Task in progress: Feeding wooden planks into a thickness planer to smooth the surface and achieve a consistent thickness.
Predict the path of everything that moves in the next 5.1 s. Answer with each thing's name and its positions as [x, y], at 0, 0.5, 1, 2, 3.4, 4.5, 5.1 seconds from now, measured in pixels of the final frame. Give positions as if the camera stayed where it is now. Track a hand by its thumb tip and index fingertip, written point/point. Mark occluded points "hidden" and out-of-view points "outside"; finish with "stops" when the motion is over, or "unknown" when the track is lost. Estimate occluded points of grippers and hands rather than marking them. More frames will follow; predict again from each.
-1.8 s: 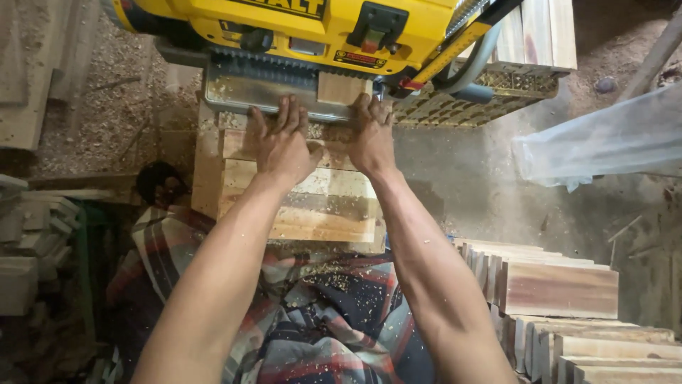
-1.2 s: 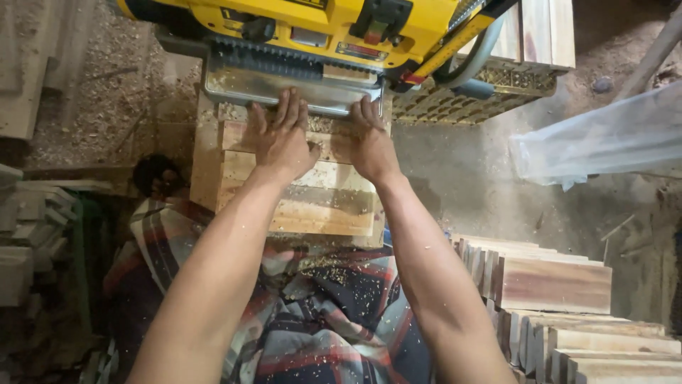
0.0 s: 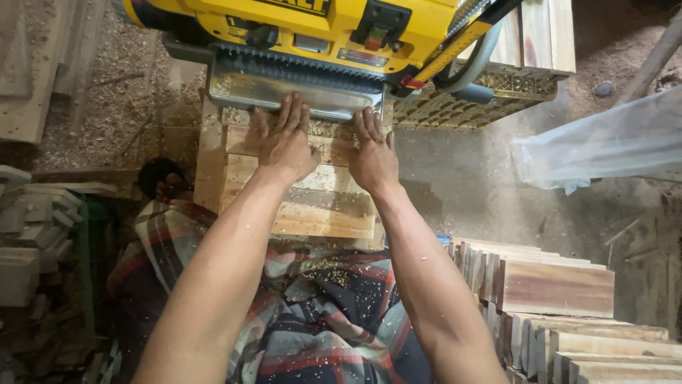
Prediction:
orange-brown stained wooden plank: hidden hidden hidden hidden hidden outside [543, 330]
left hand: [318, 150]/[305, 106] [319, 151]/[305, 106] [318, 151]/[305, 107] [316, 152]/[304, 108] [324, 159]/[309, 112] outside [467, 352]/[464, 312]
right hand: [350, 150]/[358, 113] [350, 152]/[357, 114] [350, 153]/[358, 113] [348, 155]/[357, 113] [385, 207]/[392, 180] outside outside/[481, 356]

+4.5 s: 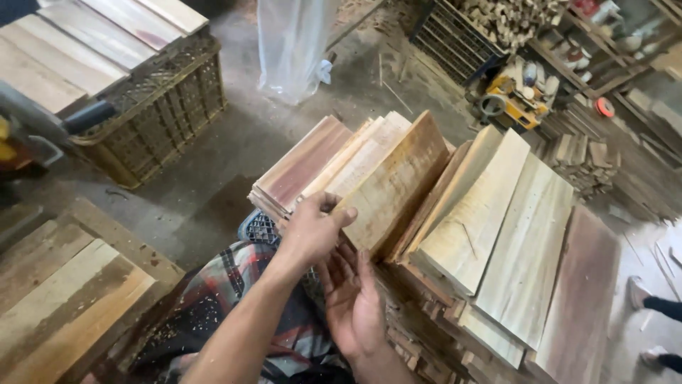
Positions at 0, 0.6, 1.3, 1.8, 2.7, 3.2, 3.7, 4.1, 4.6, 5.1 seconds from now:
orange-brown stained wooden plank: [392, 183] [154, 260] outside outside outside outside outside outside stops
left hand: [355, 208]/[342, 202] [215, 280]/[203, 257] outside/[30, 325] outside/[23, 346] outside [33, 343]/outside outside outside outside outside
right hand: [366, 253]/[345, 241] [252, 290]/[251, 264] outside [74, 371]/[46, 342] [89, 369]/[76, 331] [44, 325]/[30, 301] [0, 276]/outside [30, 263]/[7, 226] [13, 271]/outside [23, 268]/outside

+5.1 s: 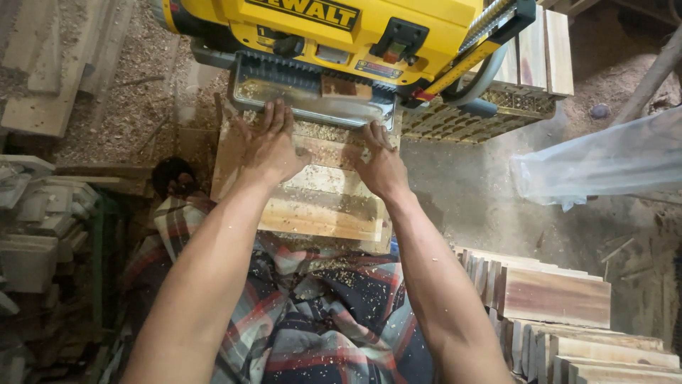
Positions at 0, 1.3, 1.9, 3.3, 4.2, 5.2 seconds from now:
left hand: [310, 153]/[288, 111] [325, 145]/[288, 109] [320, 149]/[289, 110] [323, 151]/[288, 114] [258, 115]/[242, 87] [515, 287]/[518, 271]
right hand: [351, 160]/[364, 125] [353, 157]/[364, 125] [349, 149]/[364, 126] [353, 153]/[364, 126] [236, 107]/[253, 84] [536, 318]/[561, 306]

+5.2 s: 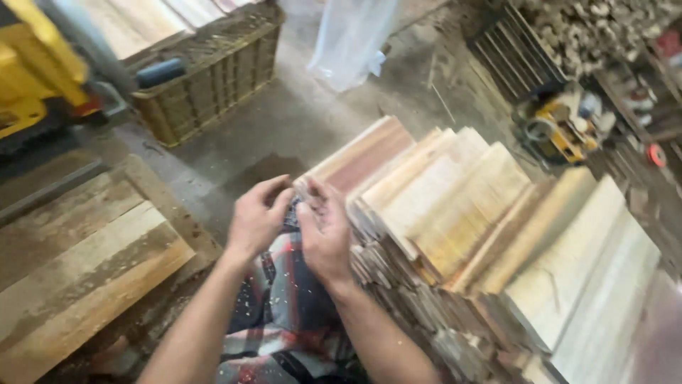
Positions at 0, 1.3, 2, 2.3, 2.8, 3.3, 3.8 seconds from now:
pale cream wooden plank: [432, 183] [372, 143] [165, 202] [61, 235] [28, 260] [34, 235] [15, 220]
left hand: [292, 192]/[289, 177] [365, 195]/[338, 169] [124, 280]/[128, 261] [9, 344]/[12, 322] [81, 338]/[40, 334] [72, 308]/[37, 303] [48, 283]/[16, 277]
right hand: [302, 207]/[313, 180] [394, 214]/[396, 187] [212, 240]/[196, 229] [116, 277]/[105, 256] [81, 340]/[86, 282] [104, 293]/[97, 253] [97, 262]/[80, 242]

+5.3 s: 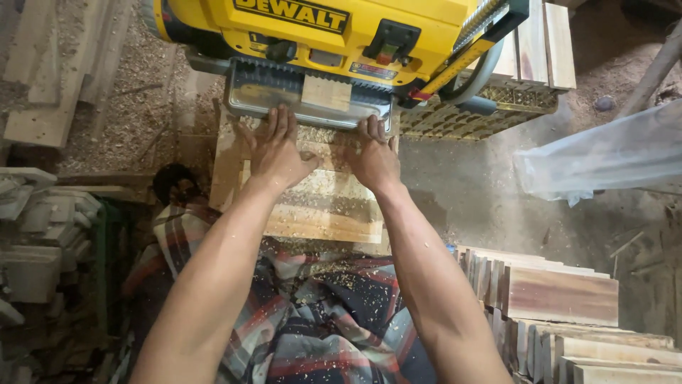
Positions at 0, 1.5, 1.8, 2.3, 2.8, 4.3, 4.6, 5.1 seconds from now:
left hand: [321, 156]/[293, 114] [317, 161]/[291, 118] [317, 161]/[291, 117] [318, 160]/[293, 116] [320, 162]/[292, 117] [321, 156]/[296, 127] [388, 150]/[383, 117] [248, 100]/[202, 71]
right hand: [345, 152]/[362, 120] [339, 158]/[362, 122] [340, 156]/[362, 123] [339, 154]/[361, 122] [335, 151]/[362, 122] [347, 155]/[362, 122] [360, 161]/[362, 124] [359, 159]/[360, 123]

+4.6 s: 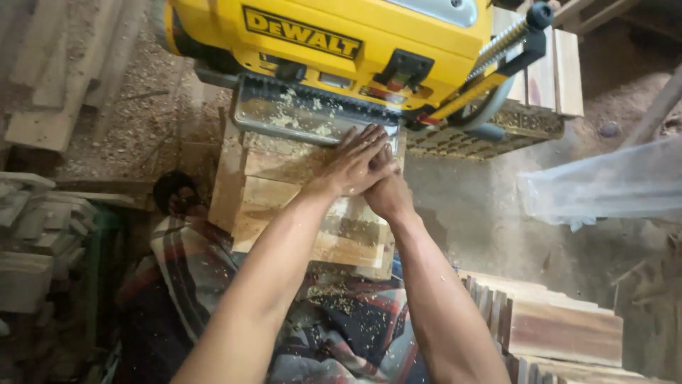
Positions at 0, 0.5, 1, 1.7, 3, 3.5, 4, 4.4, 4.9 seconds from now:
pale yellow-streaked wooden plank: outside outside outside outside [587, 363] [458, 261] [343, 191] [336, 177] [314, 188]
left hand: [392, 171]/[388, 136] [252, 116]/[207, 85] [383, 227]/[380, 199] outside outside/[580, 366] [453, 328]/[423, 295] [321, 256]/[304, 229] [318, 257]/[326, 251] [288, 253]/[323, 260]
right hand: [363, 179]/[366, 142] [362, 178]/[365, 141] [410, 242]/[429, 220] outside outside [483, 356]/[475, 328] [370, 272]/[367, 242] [316, 306]/[336, 250] [309, 305]/[295, 271]

